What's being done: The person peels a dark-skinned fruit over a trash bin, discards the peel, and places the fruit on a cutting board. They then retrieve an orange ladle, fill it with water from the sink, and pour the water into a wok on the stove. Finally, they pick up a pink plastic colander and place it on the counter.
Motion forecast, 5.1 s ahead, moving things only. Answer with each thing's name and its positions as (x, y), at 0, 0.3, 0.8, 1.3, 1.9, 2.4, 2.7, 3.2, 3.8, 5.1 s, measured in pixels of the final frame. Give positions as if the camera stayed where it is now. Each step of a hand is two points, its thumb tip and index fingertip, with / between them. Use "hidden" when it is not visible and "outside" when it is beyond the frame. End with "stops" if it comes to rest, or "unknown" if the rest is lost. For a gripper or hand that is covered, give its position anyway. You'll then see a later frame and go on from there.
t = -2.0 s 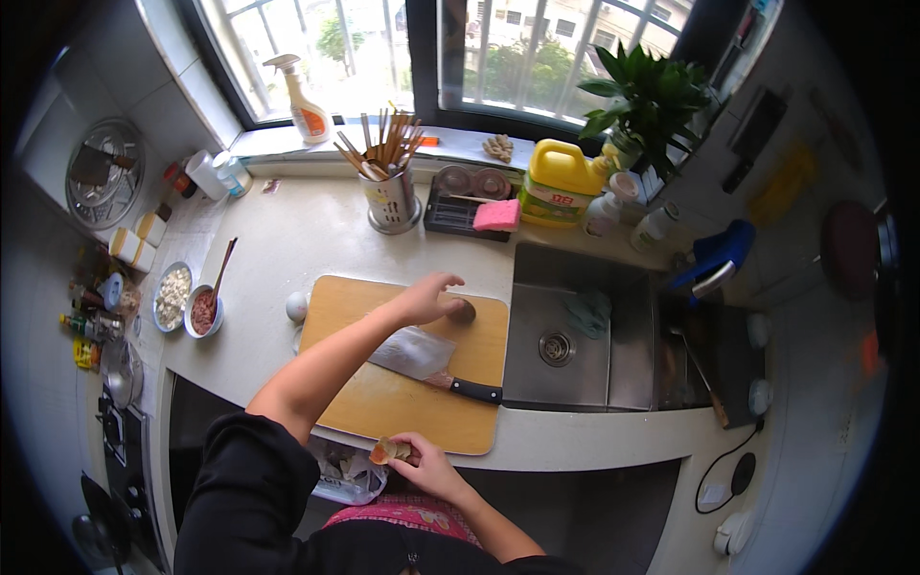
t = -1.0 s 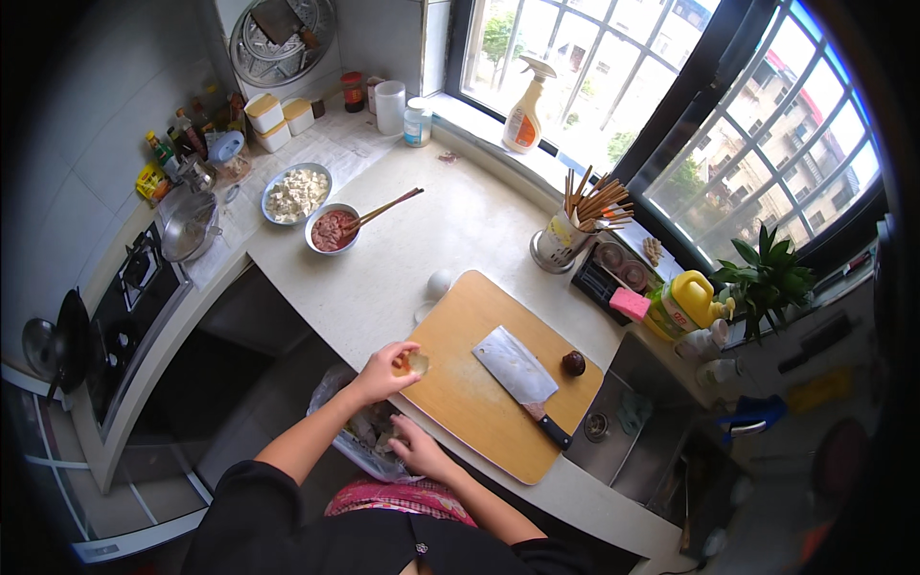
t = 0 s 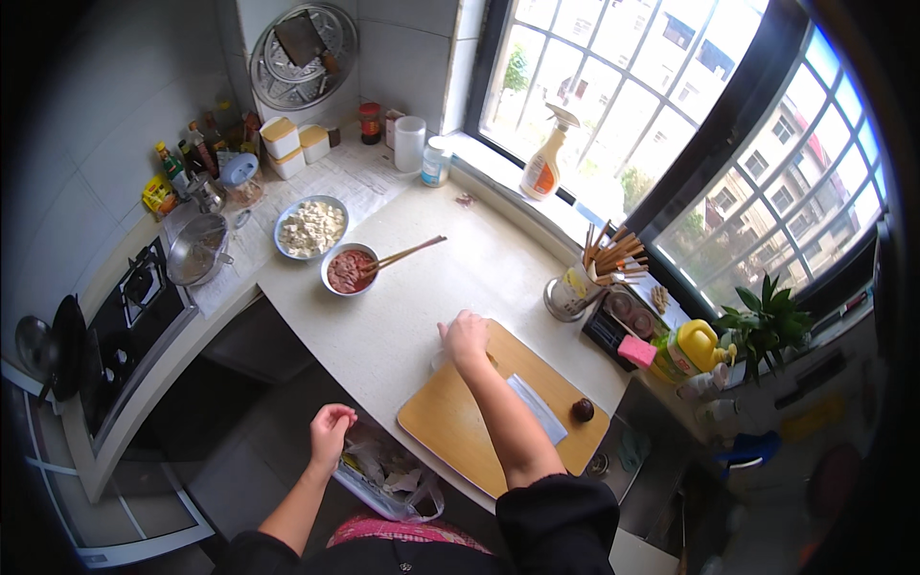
pale whole egg: (440, 328) (431, 327) (383, 370) (413, 357) stops
left hand: (346, 416)/(347, 412) (296, 443)/(295, 439) (324, 457)/(323, 449) (356, 456)/(347, 443) outside outside outside unknown
right hand: (444, 329)/(462, 322) (423, 336)/(439, 319) (382, 380)/(388, 355) (417, 371)/(416, 346) (367, 556)/(373, 552) (302, 524)/(306, 527) (252, 519)/(257, 521) (241, 482)/(248, 483) (176, 506)/(181, 506) (182, 507)/(185, 507)

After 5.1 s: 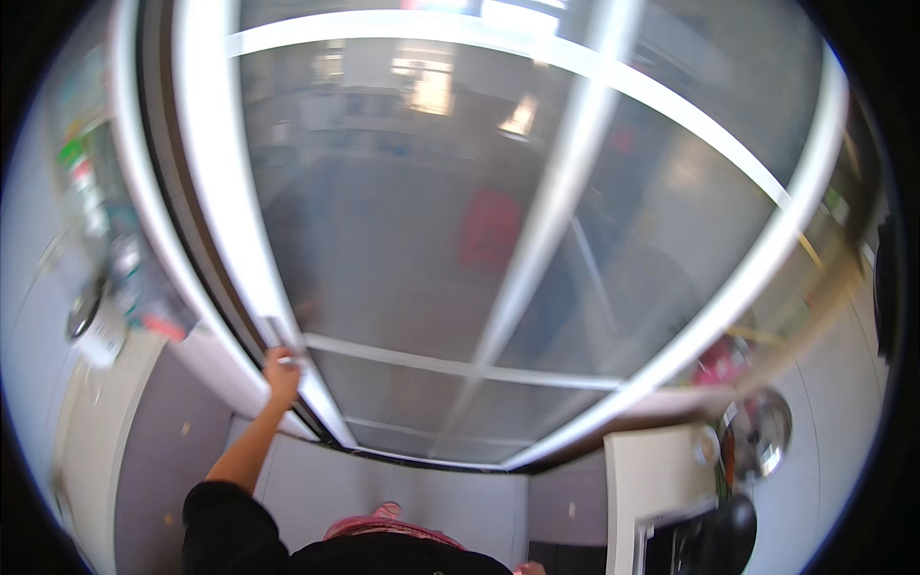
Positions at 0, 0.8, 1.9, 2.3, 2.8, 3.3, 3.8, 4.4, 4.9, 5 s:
white-framed sliding glass door: (517, 280) (498, 299) hidden hidden hidden hidden hidden hidden hidden hidden
left hand: (297, 369)/(295, 356) (413, 468)/(416, 463) outside unknown
right hand: (517, 562)/(513, 565) (476, 563)/(483, 555) unknown

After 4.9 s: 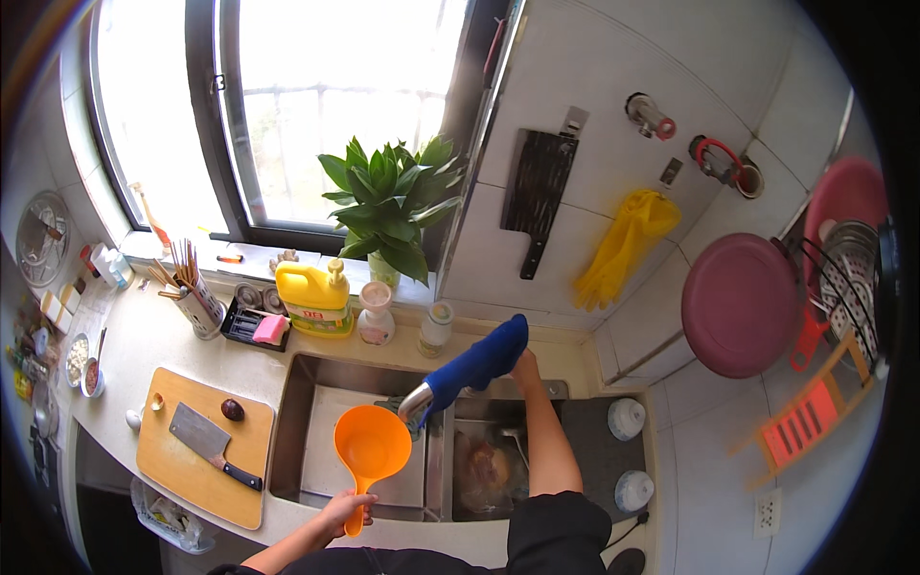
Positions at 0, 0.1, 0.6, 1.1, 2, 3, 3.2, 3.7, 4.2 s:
orange plastic ladle: (371, 447) (372, 446) (395, 438) (385, 439) (386, 442) (385, 446) stops
left hand: (375, 498)/(368, 499) (376, 497)/(370, 497) (388, 486)/(385, 493) (372, 468)/(382, 483) (380, 491)/(374, 489) unknown
right hand: (508, 343)/(503, 345) (498, 334)/(484, 335) (516, 342)/(513, 348) (497, 482)/(492, 478) (458, 546)/(461, 534) stops

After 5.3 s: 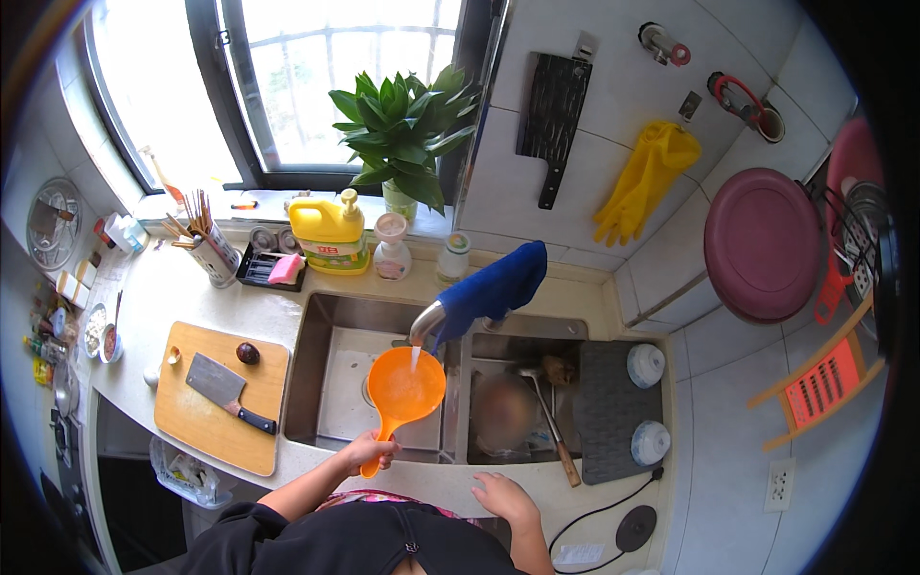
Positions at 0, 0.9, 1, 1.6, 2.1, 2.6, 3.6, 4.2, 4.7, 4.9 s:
orange plastic ladle: (404, 390) (406, 386) (401, 387) (295, 452) (148, 526) hidden hidden hidden hidden hidden
left hand: (400, 448)/(392, 444) (403, 448)/(394, 444) (400, 449)/(391, 446) (333, 520)/(328, 507) (189, 564)/(202, 555) outside unknown
right hand: (474, 489)/(477, 477) (532, 281)/(527, 276) (526, 289)/(522, 285) (338, 488)/(323, 491) (185, 543)/(191, 548) (92, 531)/(95, 532) unknown

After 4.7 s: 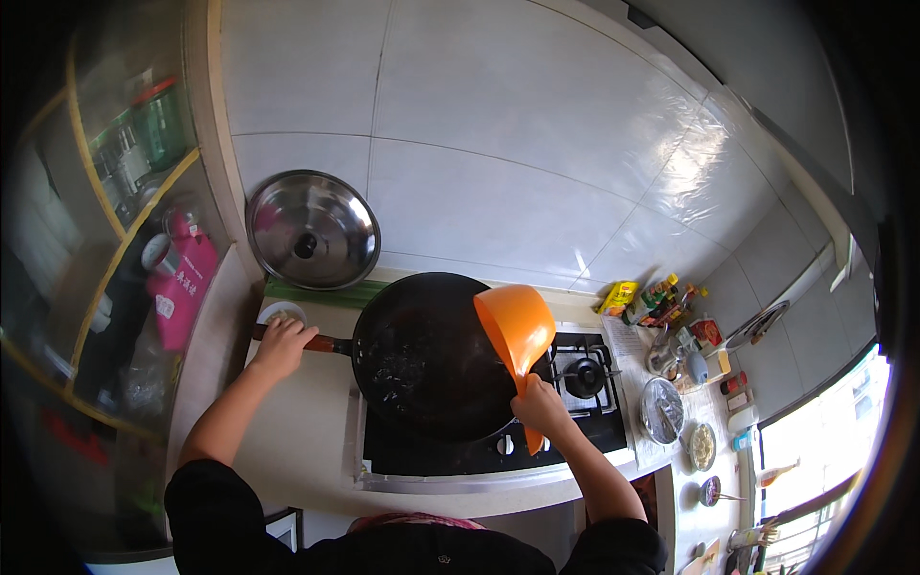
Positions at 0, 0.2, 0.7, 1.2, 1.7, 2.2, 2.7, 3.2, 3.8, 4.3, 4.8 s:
orange plastic ladle: (516, 332) (506, 321) (468, 319) (622, 382) (741, 530) (732, 521) (732, 514) stops
left hand: (299, 345)/(314, 330) (299, 346)/(314, 331) (317, 389)/(322, 387) (449, 508)/(453, 517) (588, 545)/(592, 550) (616, 548)/(617, 551) (615, 553)/(617, 555) outside outside unknown
right hand: (522, 397)/(527, 391) (527, 393)/(532, 388) (503, 385)/(506, 378) (609, 438)/(595, 440) (717, 549)/(715, 547) (724, 528)/(721, 528) (729, 552)/(725, 550) outside unknown

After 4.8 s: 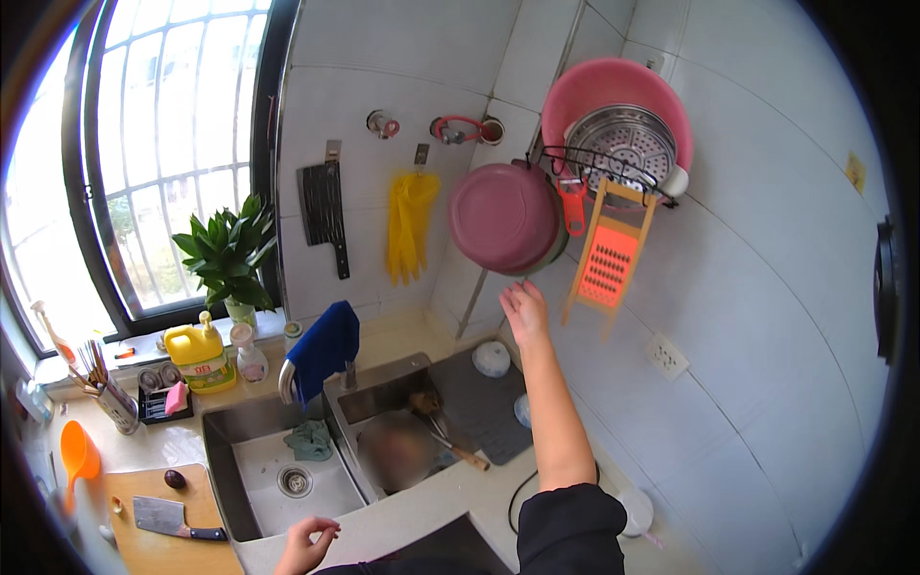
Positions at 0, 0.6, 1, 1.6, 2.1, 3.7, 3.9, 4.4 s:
pink plastic colander basin: (505, 216) (498, 180) (292, 282) hidden hidden hidden hidden hidden
left hand: (335, 531)/(337, 528) (354, 530)/(356, 528) (323, 548)/(315, 528) unknown
right hand: (514, 291)/(522, 280) (496, 231)/(503, 202) (382, 353)/(366, 342) unknown

